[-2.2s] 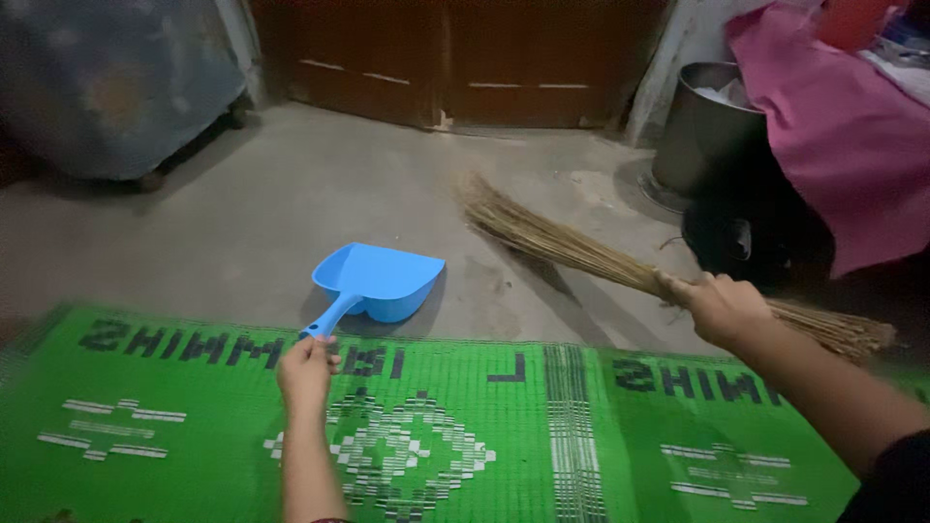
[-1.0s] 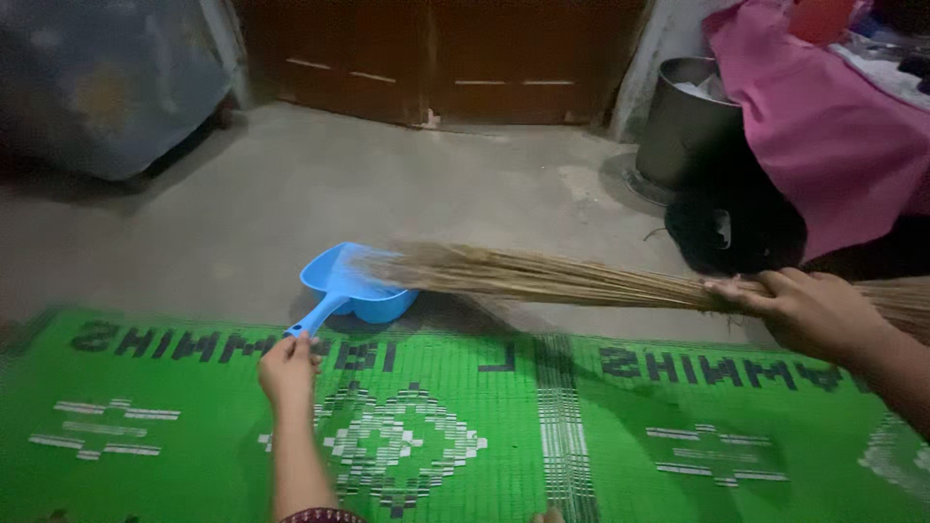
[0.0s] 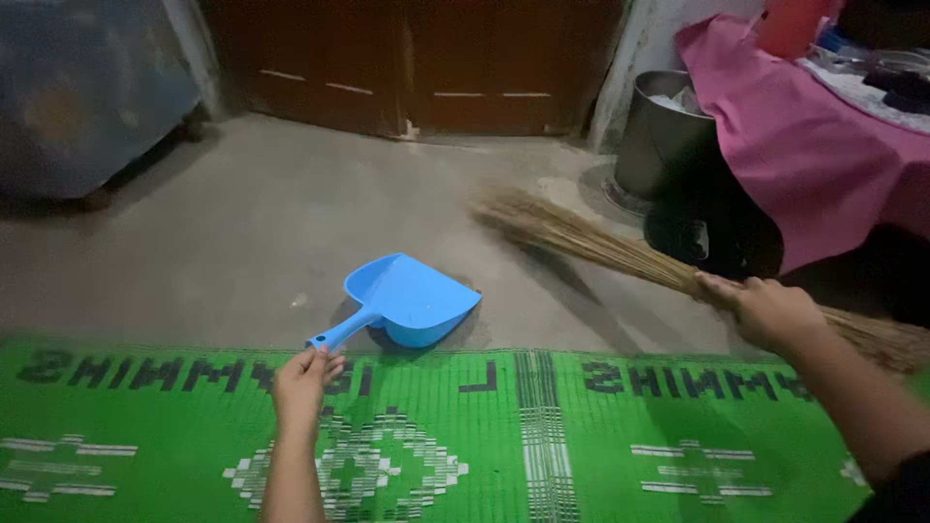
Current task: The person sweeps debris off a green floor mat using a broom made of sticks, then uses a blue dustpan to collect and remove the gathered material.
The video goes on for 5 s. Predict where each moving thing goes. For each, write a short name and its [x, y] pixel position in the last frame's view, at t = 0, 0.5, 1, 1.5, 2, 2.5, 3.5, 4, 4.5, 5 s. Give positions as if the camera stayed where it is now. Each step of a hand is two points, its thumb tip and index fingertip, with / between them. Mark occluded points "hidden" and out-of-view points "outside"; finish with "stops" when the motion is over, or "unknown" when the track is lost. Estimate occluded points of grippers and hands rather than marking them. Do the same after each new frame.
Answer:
blue plastic dustpan: [404, 302] [400, 295] [394, 296] [394, 296] [392, 301] [332, 323] [231, 343] [43, 380] [121, 338] [169, 302]
stick broom: [671, 273] [666, 296] [728, 321] [639, 328] [712, 277] [592, 286] [555, 289] [417, 352] [529, 309] [496, 361]
left hand: [321, 348]/[329, 347] [315, 346]/[318, 344] [308, 343]/[315, 341] [311, 340]/[320, 339] [305, 347]/[315, 346] [218, 389]/[223, 385] [120, 436]/[144, 427] [1, 515]/[24, 489] [49, 468]/[67, 445] [86, 430]/[112, 410]
right hand: [732, 305]/[698, 277] [807, 377]/[775, 317] [802, 385]/[789, 337] [732, 390]/[703, 331] [754, 339]/[754, 288] [659, 327]/[618, 290] [659, 343]/[632, 298] [512, 377]/[464, 352] [592, 369]/[557, 317] [598, 396]/[541, 366]

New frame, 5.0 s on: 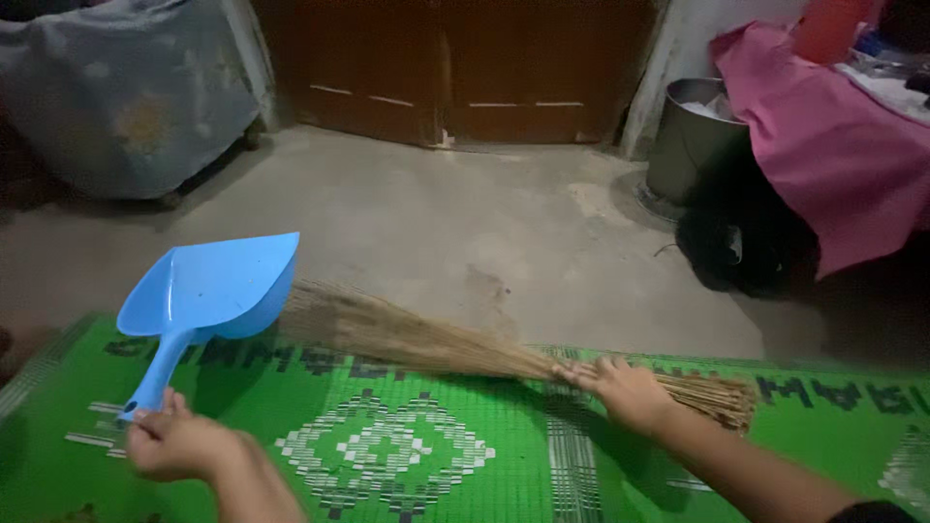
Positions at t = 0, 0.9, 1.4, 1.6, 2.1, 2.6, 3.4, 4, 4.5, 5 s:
blue plastic dustpan: [208, 296] [353, 299] [344, 303] [355, 301] [404, 296] [431, 287] [431, 286] [439, 299] [359, 299] [354, 293]
stick broom: [516, 362] [630, 277] [603, 287] [626, 284] [648, 309] [699, 304] [663, 341] [707, 289] [613, 288] [589, 340]
left hand: [130, 415]/[153, 397] [305, 356]/[307, 347] [305, 351]/[305, 348] [303, 352]/[304, 348] [351, 338]/[355, 335] [370, 336]/[375, 332] [388, 339]/[389, 335] [369, 344]/[371, 338] [298, 350]/[304, 346] [305, 345]/[306, 340]
right hand: [617, 398]/[560, 367] [688, 325]/[659, 286] [702, 316]/[654, 294] [723, 314]/[682, 287] [731, 353]/[685, 320] [774, 385]/[748, 334] [749, 396]/[710, 354] [766, 357]/[755, 305] [659, 333]/[641, 300] [689, 391]/[641, 353]

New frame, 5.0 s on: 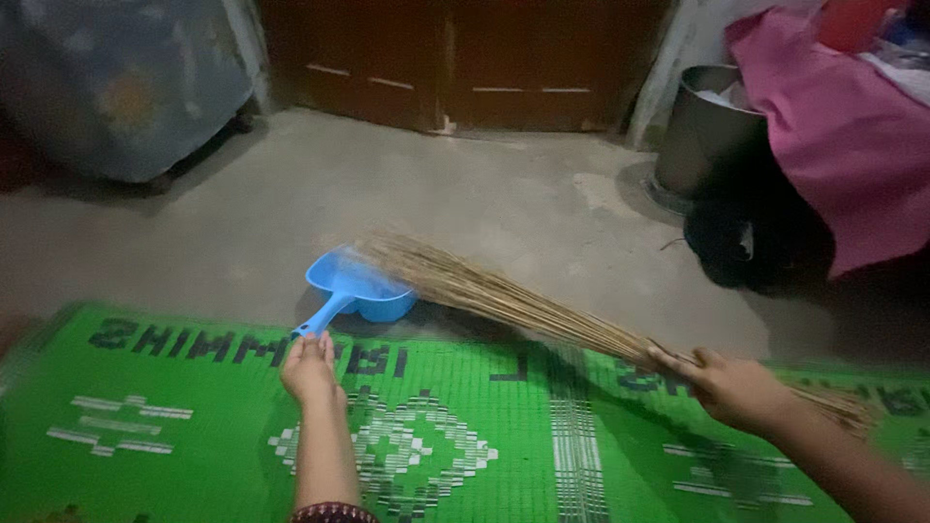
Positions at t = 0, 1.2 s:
left hand: [309, 338]/[310, 333] [606, 304]/[583, 254]
right hand: [696, 386]/[648, 348] [714, 246]/[709, 203]

